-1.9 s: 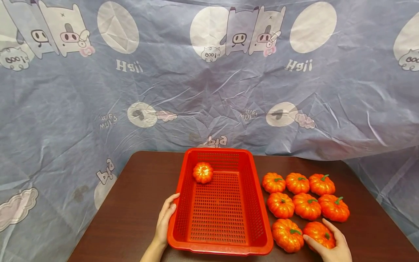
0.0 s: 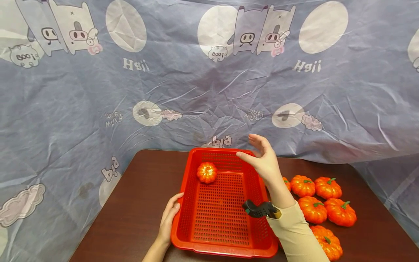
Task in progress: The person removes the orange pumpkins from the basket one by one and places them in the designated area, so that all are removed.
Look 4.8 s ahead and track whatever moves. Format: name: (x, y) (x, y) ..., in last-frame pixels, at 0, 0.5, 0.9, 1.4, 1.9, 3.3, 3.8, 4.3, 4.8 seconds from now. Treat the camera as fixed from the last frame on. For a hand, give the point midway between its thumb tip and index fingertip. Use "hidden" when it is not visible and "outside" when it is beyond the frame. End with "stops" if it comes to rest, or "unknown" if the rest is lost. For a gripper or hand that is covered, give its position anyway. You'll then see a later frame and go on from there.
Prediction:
small orange pumpkin: (207, 172) (207, 172) (207, 172) (207, 172) (206, 173) (223, 159) (254, 167) (296, 183) (345, 213)
right hand: (249, 144) (222, 149) (218, 159) (214, 170) (213, 172) (230, 155) (261, 162) (304, 177) (360, 205)

